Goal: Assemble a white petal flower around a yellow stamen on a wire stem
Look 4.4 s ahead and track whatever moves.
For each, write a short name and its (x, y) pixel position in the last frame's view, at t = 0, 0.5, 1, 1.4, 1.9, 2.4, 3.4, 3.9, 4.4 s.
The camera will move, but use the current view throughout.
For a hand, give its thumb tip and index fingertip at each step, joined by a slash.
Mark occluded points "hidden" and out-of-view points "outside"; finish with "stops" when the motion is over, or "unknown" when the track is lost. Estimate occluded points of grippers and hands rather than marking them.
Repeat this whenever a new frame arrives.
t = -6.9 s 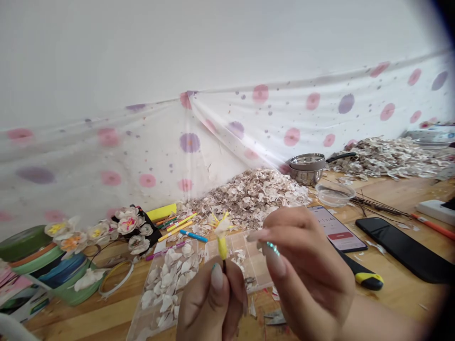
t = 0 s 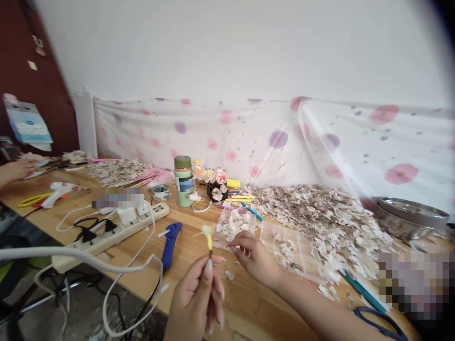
wire stem flower with yellow stamen: (210, 243) (214, 246) (228, 241) (258, 242) (273, 249) stops
blue hot glue gun: (170, 243) (208, 258) (267, 281) (353, 314) (315, 302) (319, 303) (321, 304) (320, 306) (293, 289)
left hand: (218, 261)/(222, 264) (218, 261)/(223, 265) (226, 266)/(232, 265) (263, 260)/(260, 260) (274, 265)/(269, 275) (277, 263)/(274, 278) (276, 265)/(272, 276) stops

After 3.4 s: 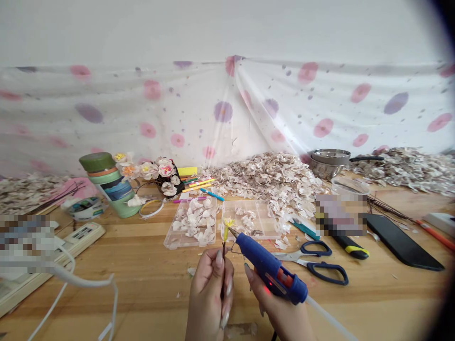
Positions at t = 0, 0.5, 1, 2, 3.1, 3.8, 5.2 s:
wire stem flower with yellow stamen: (225, 234) (225, 235) (225, 235) hidden (151, 253) (157, 248) (223, 238)
blue hot glue gun: (270, 268) (271, 269) (246, 265) (196, 258) (130, 251) stops
white petal: (191, 272) (191, 272) (191, 272) (191, 272) (191, 272) (191, 269) (230, 207)

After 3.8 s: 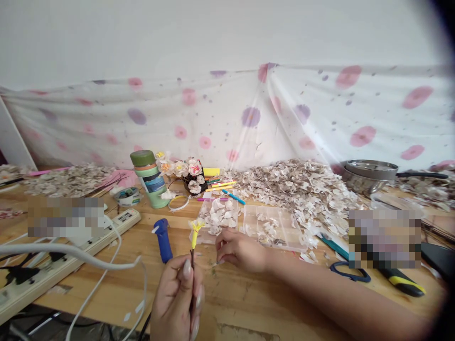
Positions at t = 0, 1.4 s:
wire stem flower with yellow stamen: (194, 240) (251, 241)
white petal: (215, 266) (260, 212)
left hand: (195, 259)/(196, 263) (257, 253)/(248, 256)
right hand: (219, 262)/(218, 266) (260, 222)/(261, 224)

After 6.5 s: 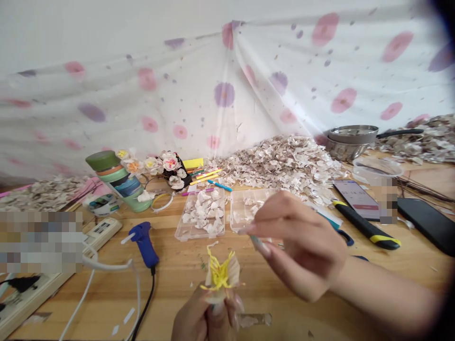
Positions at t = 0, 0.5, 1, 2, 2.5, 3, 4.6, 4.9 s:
wire stem flower with yellow stamen: hidden (232, 290) (201, 278) (242, 330) (245, 337) (204, 277) (158, 260) (190, 237)
blue hot glue gun: (144, 243) (144, 243) (144, 243) (144, 243) (144, 243) (144, 243) hidden (248, 221)
right hand: (263, 245)/(244, 244) (238, 274)/(270, 279) (248, 248)/(262, 272) outside/(223, 335) outside (235, 314)/(203, 245) unknown

